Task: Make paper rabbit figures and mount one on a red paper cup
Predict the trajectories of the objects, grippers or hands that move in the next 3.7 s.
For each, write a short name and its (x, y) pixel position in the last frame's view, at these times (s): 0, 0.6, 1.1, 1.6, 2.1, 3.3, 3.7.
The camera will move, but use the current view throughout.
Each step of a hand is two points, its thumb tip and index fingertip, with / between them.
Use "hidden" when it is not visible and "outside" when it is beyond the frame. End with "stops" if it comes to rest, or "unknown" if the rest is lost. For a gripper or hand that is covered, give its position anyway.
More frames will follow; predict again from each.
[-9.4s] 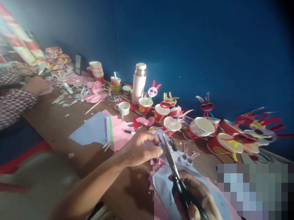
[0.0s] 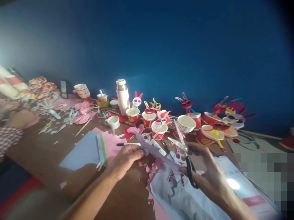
black-handled scissors: (187, 156) (216, 147) (222, 148) (215, 152) (200, 167) hidden (165, 178)
lavender paper sheet: (161, 155) (177, 138) (175, 140) (175, 145) (162, 168) (135, 145) (131, 156)
small lavender paper cutout: (146, 152) (147, 169) hidden hidden hidden hidden hidden
left hand: (146, 152)/(148, 157) (145, 167)/(145, 170) (160, 189)/(165, 194) (161, 179)/(163, 193) (138, 149)/(143, 140) (127, 154)/(123, 157) (133, 165)/(132, 168)
right hand: (181, 166)/(187, 146) (199, 154)/(206, 143) (204, 159)/(211, 146) (200, 163)/(206, 149) (193, 177)/(191, 162) unknown

